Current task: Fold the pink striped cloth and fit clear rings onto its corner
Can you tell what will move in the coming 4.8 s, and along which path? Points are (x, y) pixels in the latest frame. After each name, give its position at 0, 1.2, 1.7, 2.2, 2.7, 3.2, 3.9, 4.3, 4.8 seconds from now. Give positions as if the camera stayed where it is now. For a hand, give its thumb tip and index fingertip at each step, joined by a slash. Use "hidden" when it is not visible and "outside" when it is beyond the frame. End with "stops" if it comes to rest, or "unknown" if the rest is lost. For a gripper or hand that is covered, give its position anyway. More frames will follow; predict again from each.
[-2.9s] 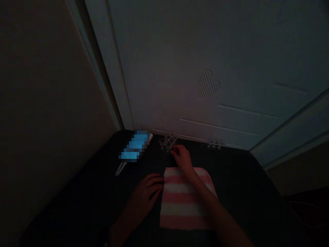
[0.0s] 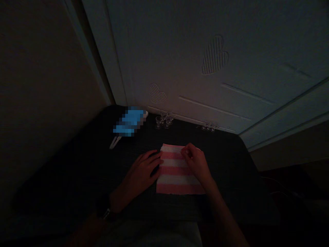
clear plastic clip with ring: (184, 152) (185, 168) (179, 172) (213, 177) (184, 172) (170, 170) (179, 170) stops
right hand: (185, 153)/(184, 155) (187, 170)/(186, 170) (180, 174)/(177, 174) (216, 176)/(216, 178) (187, 173)/(185, 176) (174, 167)/(172, 171) (182, 170)/(180, 173) (189, 175)/(189, 174) (183, 176)/(182, 172)

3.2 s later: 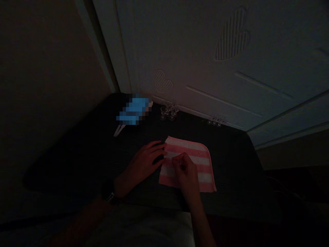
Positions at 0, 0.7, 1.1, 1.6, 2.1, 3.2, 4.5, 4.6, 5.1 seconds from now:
clear plastic clip with ring: (173, 161) (183, 163) (185, 164) (183, 164) (170, 158) (186, 157) (175, 162) (173, 163) (170, 161)
left hand: (164, 160)/(167, 156) (163, 160)/(167, 156) (163, 160)/(167, 155) (164, 160)/(167, 156) (163, 159)/(167, 155) (163, 159)/(168, 154) (160, 170)/(165, 165) (161, 170)/(165, 167) (161, 172)/(164, 172)
right hand: (177, 159)/(175, 163) (185, 162)/(183, 165) (192, 168)/(192, 167) (185, 169)/(185, 164) (176, 164)/(175, 159) (182, 159)/(178, 154) (172, 163)/(169, 162) (171, 163)/(168, 163) (169, 162)/(168, 164)

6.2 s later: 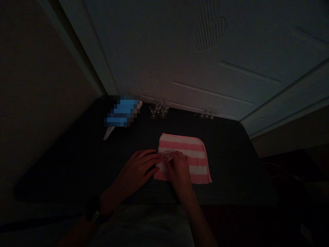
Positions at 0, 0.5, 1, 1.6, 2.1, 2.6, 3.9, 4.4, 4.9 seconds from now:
clear plastic clip with ring: (168, 157) (200, 159) (190, 158) (159, 155) (205, 158) (198, 167) (208, 174) (192, 170) (183, 157)
left hand: (157, 167)/(162, 158) (156, 169)/(163, 159) (149, 171)/(157, 161) (150, 171)/(156, 161) (151, 170)/(157, 161) (152, 181)/(158, 164) (151, 178)/(149, 177) (143, 166)/(139, 170) (148, 136)/(146, 139)
right hand: (168, 159)/(166, 159) (196, 159)/(195, 159) (187, 159)/(186, 159) (159, 156)/(157, 157) (201, 158)/(201, 159) (193, 167)/(192, 168) (203, 175)/(203, 175) (189, 171)/(187, 170) (180, 160)/(179, 159)

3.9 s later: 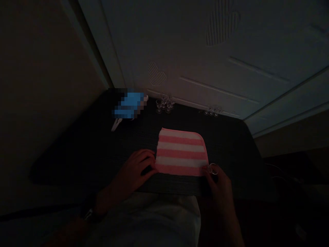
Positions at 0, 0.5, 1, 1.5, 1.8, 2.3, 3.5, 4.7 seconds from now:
pink and white striped cloth: (182, 152) (182, 152) (182, 152) (182, 152) (168, 142) (169, 141) (168, 144) (170, 146)
clear plastic clip with ring: (211, 169) (196, 164) (187, 152) (180, 129) (180, 130) (181, 131) (171, 132) (171, 133)
left hand: (156, 170)/(155, 168) (151, 157)/(147, 160) (155, 129)/(153, 131) (163, 124)/(161, 126) (159, 124)/(161, 121) (156, 125)/(162, 121) (163, 125)/(164, 126) (168, 135)/(172, 127)
right hand: (206, 170)/(205, 170) (193, 165)/(191, 164) (185, 154)/(183, 153) (177, 130)/(175, 134) (176, 132)/(176, 136) (178, 132)/(176, 135) (175, 136)/(174, 137) (173, 138)/(171, 134)

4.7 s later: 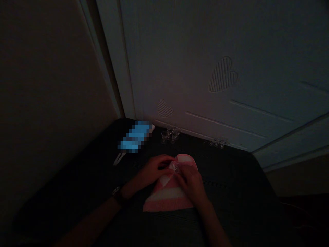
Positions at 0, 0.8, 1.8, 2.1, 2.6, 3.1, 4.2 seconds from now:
left hand: (173, 172)/(177, 162) (170, 167)/(173, 158) (172, 172)/(176, 165) (172, 171)/(178, 164) (172, 171)/(177, 167) (171, 171)/(176, 167) (174, 176)/(179, 169)
right hand: (178, 175)/(175, 170) (183, 171)/(182, 165) (182, 172)/(179, 166) (181, 171)/(180, 167) (181, 172)/(179, 167) (181, 173)/(178, 167) (182, 168)/(182, 174)

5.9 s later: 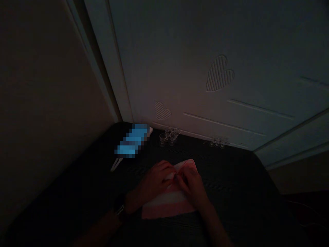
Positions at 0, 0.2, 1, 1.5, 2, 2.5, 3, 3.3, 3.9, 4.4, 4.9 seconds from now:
left hand: (174, 180)/(178, 175) (174, 180)/(178, 175) (173, 178)/(175, 176) (175, 180)/(177, 176) (172, 173)/(176, 174) (176, 177)/(176, 174) (174, 174)/(176, 176) (175, 178)/(176, 176) (175, 180)/(179, 176) (175, 179)/(176, 176) (171, 172)/(176, 173)
right hand: (178, 176)/(179, 179) (178, 176)/(179, 180) (177, 179)/(177, 172) (177, 176)/(181, 179) (178, 176)/(179, 173) (178, 177)/(179, 173) (176, 179)/(181, 177) (175, 179)/(182, 178) (177, 178)/(178, 173) (178, 177)/(176, 170) (179, 175)/(177, 169)

